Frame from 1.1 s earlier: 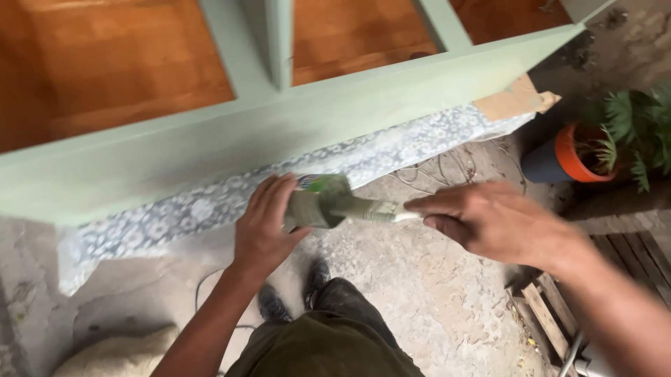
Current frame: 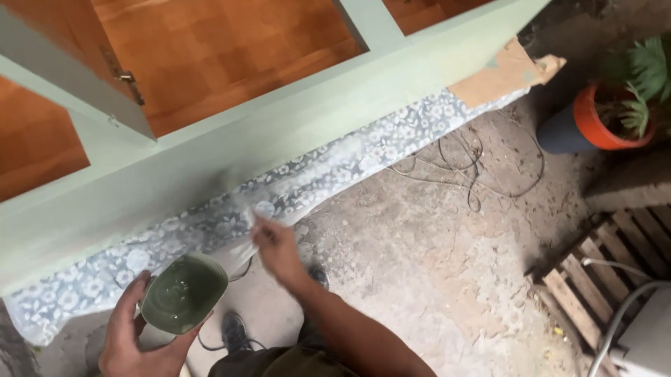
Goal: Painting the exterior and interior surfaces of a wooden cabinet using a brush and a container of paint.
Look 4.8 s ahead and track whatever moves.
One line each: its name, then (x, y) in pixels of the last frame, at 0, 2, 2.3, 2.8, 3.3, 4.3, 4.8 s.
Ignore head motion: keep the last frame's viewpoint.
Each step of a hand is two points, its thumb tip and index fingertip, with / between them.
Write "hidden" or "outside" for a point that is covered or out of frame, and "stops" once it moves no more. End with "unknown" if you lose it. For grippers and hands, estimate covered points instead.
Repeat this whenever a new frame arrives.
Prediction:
cut plastic bottle paint container: (183, 294) outside outside outside outside outside outside
white-handled paintbrush: (250, 214) (159, 249) (229, 200) (125, 296) (156, 266) (159, 257) (158, 259)
left hand: (203, 312)/(145, 279) outside/(6, 354) outside outside outside outside outside
right hand: (274, 233)/(263, 224) (170, 279)/(172, 248) (231, 231)/(231, 226) (157, 300)/(158, 286) (178, 281)/(184, 284) (172, 272)/(163, 282) (180, 268)/(170, 271)

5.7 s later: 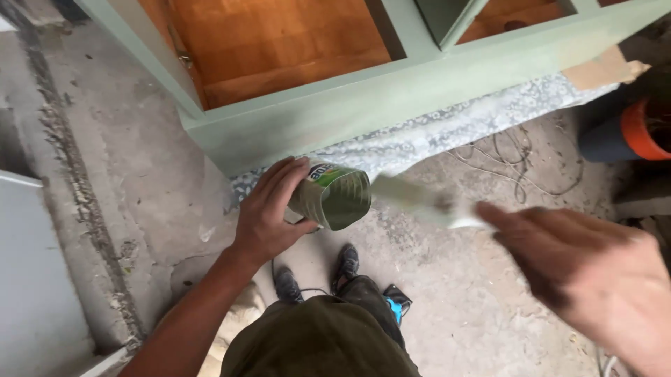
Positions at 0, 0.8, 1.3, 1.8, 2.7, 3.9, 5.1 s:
cut plastic bottle paint container: (330, 196) (369, 197) (312, 211) (269, 211) (177, 233) (103, 207) (60, 208)
white-handled paintbrush: (446, 209) (421, 203) (460, 144) (426, 146) (317, 196) (224, 213) (242, 193)
left hand: (320, 219)/(306, 168) (354, 213)/(346, 171) (314, 229)/(288, 194) (251, 221)/(245, 179) (172, 222)/(156, 190) (105, 202)/(90, 166) (52, 184)/(51, 159)
right hand: (512, 231)/(478, 202) (480, 205)/(455, 200) (466, 165)/(461, 155) (417, 182)/(413, 170) (323, 219)/(321, 218) (234, 234)/(238, 236) (244, 223)/(241, 216)

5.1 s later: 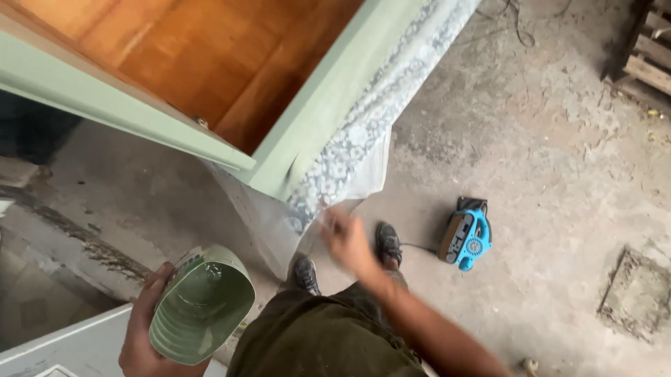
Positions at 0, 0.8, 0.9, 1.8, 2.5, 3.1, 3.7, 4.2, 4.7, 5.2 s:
cut plastic bottle paint container: (201, 305) (184, 307) (186, 300) (183, 296) (175, 297) (176, 288) (167, 282) (183, 281) (223, 268) (225, 265)
white-handled paintbrush: (311, 197) (326, 225) (351, 162) (340, 124) (351, 124) (341, 122) (372, 138) (316, 186) hidden hidden
left hand: (182, 290)/(163, 272) (195, 301)/(142, 280) (200, 303)/(145, 280) (197, 292)/(143, 267) (177, 296)/(133, 268) (173, 306)/(135, 259) (174, 274)/(131, 256) (185, 294)/(147, 251) (203, 290)/(191, 235) (195, 284)/(189, 234)
right hand: (331, 220)/(325, 216) (331, 237)/(327, 223) (352, 209)/(347, 207) (362, 162)/(363, 141) (368, 148)/(358, 152) (373, 139)/(381, 164) (384, 173)/(393, 172) (362, 205)/(358, 199) (375, 217)/(359, 216) (397, 184)/(388, 178)

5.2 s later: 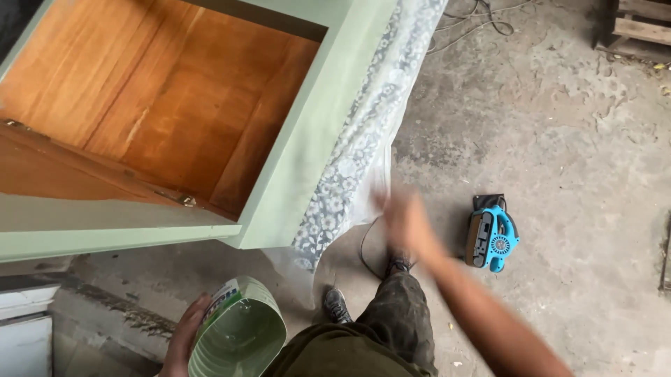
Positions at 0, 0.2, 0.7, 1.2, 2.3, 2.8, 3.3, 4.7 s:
cut plastic bottle paint container: (238, 331) (235, 334) (253, 295) (290, 291) hidden hidden hidden (373, 326)
white-handled paintbrush: hidden hidden (339, 247) (366, 208) (390, 67) hidden hidden (409, 197)
left hand: (211, 357)/(201, 307) (197, 351)/(202, 312) (213, 291)/(217, 289) (250, 248)/(245, 239) unknown
right hand: (387, 219)/(377, 215) (346, 232)/(333, 228) (397, 232)/(363, 256) (398, 192)/(389, 187) (401, 95)/(400, 80) (429, 66)/(423, 70) unknown

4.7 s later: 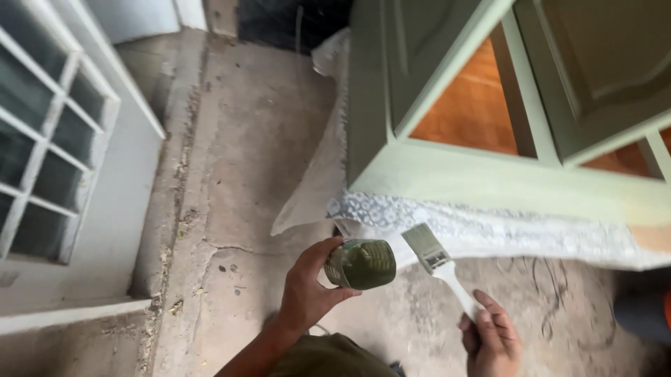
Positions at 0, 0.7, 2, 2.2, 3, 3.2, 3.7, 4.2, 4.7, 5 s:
cut plastic bottle paint container: (361, 264) (252, 126) outside outside outside outside outside outside outside outside
white-handled paintbrush: (443, 268) (333, 136) outside outside outside outside outside outside (438, 20) outside
left hand: (360, 297)/(339, 243) (252, 152)/(228, 109) outside outside outside outside outside outside outside outside
right hand: (482, 315)/(479, 298) (346, 180)/(342, 179) outside outside outside outside outside outside (423, 22)/(429, 24) outside

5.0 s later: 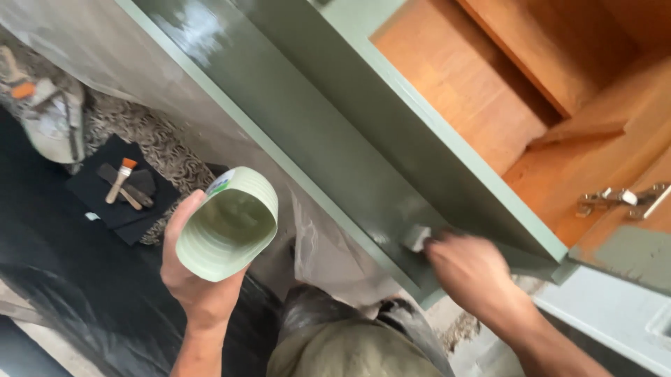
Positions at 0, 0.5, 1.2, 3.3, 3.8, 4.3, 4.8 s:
cut plastic bottle paint container: (226, 223) (207, 243) (171, 228) (253, 188) (302, 244) outside outside
white-handled paintbrush: (419, 239) (402, 217) (231, 192) hidden hidden outside outside
left hand: (255, 232)/(193, 200) (235, 251)/(165, 233) (194, 237)/(148, 233) (270, 220)/(211, 160) (300, 271)/(271, 211) outside/(581, 369) outside
right hand: (443, 256)/(434, 259) (436, 252)/(420, 231) (245, 232)/(253, 202) unknown

